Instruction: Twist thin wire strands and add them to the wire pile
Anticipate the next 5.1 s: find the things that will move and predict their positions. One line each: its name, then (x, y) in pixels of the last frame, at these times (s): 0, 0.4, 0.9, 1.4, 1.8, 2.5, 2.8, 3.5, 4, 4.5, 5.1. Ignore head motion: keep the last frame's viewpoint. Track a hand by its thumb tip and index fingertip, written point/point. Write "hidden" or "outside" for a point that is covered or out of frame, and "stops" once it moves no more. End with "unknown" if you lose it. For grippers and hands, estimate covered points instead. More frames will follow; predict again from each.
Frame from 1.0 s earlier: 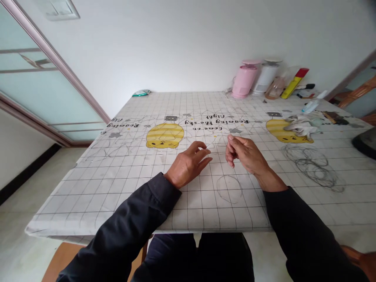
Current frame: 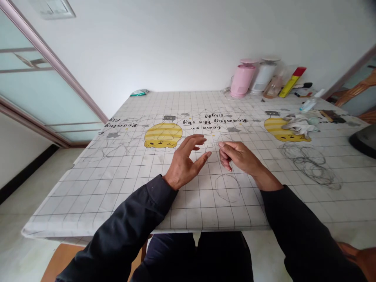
thin wire strand: (215, 150) (211, 155) (207, 154) (211, 153) (211, 153) (212, 155) (211, 156) (218, 153) (208, 153) (205, 152) (210, 149)
left hand: (211, 155)/(209, 142) (207, 152)/(211, 151) (199, 148)/(203, 144) (203, 153)/(214, 149) (201, 156)/(216, 146) (203, 158)/(218, 151) (202, 161)/(218, 155) (216, 160)/(213, 151) (203, 154)/(205, 155) (201, 150)/(199, 153) (207, 155)/(206, 155)
right hand: (219, 143)/(228, 158) (211, 154)/(220, 166) (213, 146)/(210, 153) (212, 145)/(220, 156) (213, 146)/(223, 156) (213, 149)/(218, 158) (214, 152)/(220, 159) (224, 142)/(228, 153) (215, 152)/(211, 155) (210, 152)/(207, 154) (216, 145)/(212, 146)

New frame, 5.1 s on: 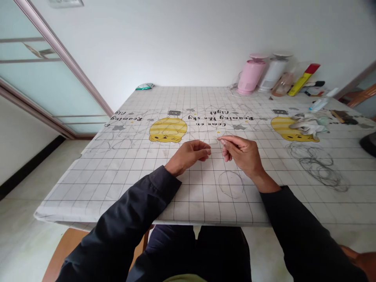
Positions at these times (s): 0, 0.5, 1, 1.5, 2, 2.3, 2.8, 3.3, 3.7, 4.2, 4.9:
thin wire strand: (215, 145) (212, 148) (212, 149) (213, 143) (216, 144) (216, 143) (217, 145) (217, 145) (206, 150) (156, 159) (103, 162)
left hand: (212, 150)/(210, 151) (213, 144)/(209, 148) (214, 144)/(211, 150) (209, 142)/(211, 144) (206, 145)/(211, 148) (211, 143)/(211, 148) (212, 150)/(213, 153) (210, 145)/(212, 150) (197, 149)/(198, 154) (146, 166)/(148, 163) (86, 162)/(79, 167)
right hand: (222, 140)/(217, 142) (215, 150)/(212, 155) (215, 153)/(212, 160) (221, 144)/(217, 146) (225, 145)/(218, 143) (224, 144)/(220, 145) (226, 142)/(221, 143) (227, 141)/(221, 144) (237, 133)/(226, 141) (252, 125)/(245, 133) (237, 138)/(232, 143)

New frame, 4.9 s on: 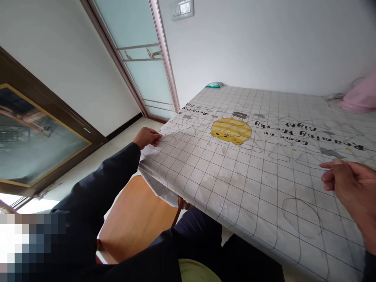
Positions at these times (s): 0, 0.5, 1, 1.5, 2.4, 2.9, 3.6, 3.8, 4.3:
thin wire loop: (302, 217) (302, 217) (302, 217) (302, 217) (294, 191) (295, 174) (305, 161) (295, 165) (297, 163)
left hand: (164, 136)/(160, 138) (186, 151)/(179, 140) (177, 151)/(174, 140) (232, 178)/(233, 162) (293, 184)/(294, 189) (290, 168)/(290, 173) (282, 153)/(278, 154) (285, 157)/(283, 159) (289, 161)/(290, 165)
right hand: (335, 165)/(322, 169) (327, 167)/(317, 170) (324, 167)/(314, 171) (346, 185)/(343, 191) (298, 190)/(302, 190) (308, 174)/(297, 172) (328, 157)/(321, 163) (310, 161)/(312, 151) (309, 163)/(297, 157)

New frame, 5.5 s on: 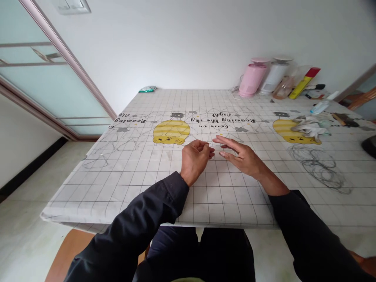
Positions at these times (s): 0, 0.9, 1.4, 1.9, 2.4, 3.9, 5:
thin wire loop: (217, 149) (221, 143) (222, 148) (223, 147) (226, 147) (220, 151) (226, 149)
left hand: (210, 145)/(211, 147) (212, 146)/(210, 143) (218, 153)/(215, 157) (217, 155)/(211, 164) (222, 159)/(222, 153) (216, 154)/(221, 155) (226, 161)/(225, 142)
right hand: (222, 153)/(216, 138) (230, 144)/(228, 144) (232, 142)/(228, 141) (232, 142)/(226, 139) (234, 143)/(228, 138) (225, 148)/(220, 153) (232, 142)/(227, 145)

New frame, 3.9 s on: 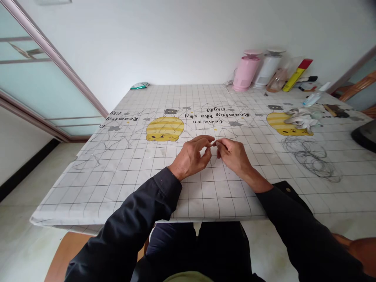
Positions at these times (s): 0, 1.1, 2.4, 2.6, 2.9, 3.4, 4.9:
thin wire loop: (213, 146) (219, 144) (216, 143) (216, 141) (216, 141) (218, 143) (215, 139)
left hand: (209, 149)/(213, 150) (219, 156)/(217, 136) (210, 146)/(201, 152) (207, 142)/(206, 141) (206, 138)/(205, 137) (207, 137)/(209, 143) (207, 142)/(206, 137)
right hand: (218, 143)/(213, 148) (225, 137)/(220, 140) (223, 143)/(222, 149) (225, 141)/(223, 147) (224, 139)/(222, 146) (224, 137)/(221, 145) (227, 134)/(223, 142)

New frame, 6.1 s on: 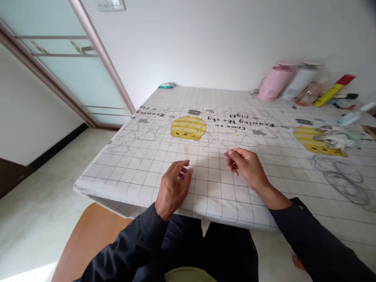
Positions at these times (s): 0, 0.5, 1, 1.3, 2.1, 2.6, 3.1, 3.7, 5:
thin wire loop: (216, 153) (160, 153) (141, 154) (142, 149) (142, 149) (142, 149) hidden hidden hidden
tangled bundle of wire loops: (342, 179) (342, 179) (342, 179) (342, 179) (342, 179) (342, 179) (342, 179) (357, 183) hidden
left hand: (192, 170)/(193, 163) (187, 200)/(193, 190) (189, 202)/(194, 194) (187, 200)/(194, 193) (256, 161)/(248, 167) (251, 166)/(245, 171) (253, 168)/(247, 171) (252, 170)/(248, 173) (251, 172)/(248, 175)
right hand: (226, 151)/(225, 157) (168, 150)/(168, 154) (149, 147)/(148, 150) (161, 147)/(159, 152) (373, 171)/(371, 178) (365, 161)/(370, 162) outside outside/(372, 190) unknown

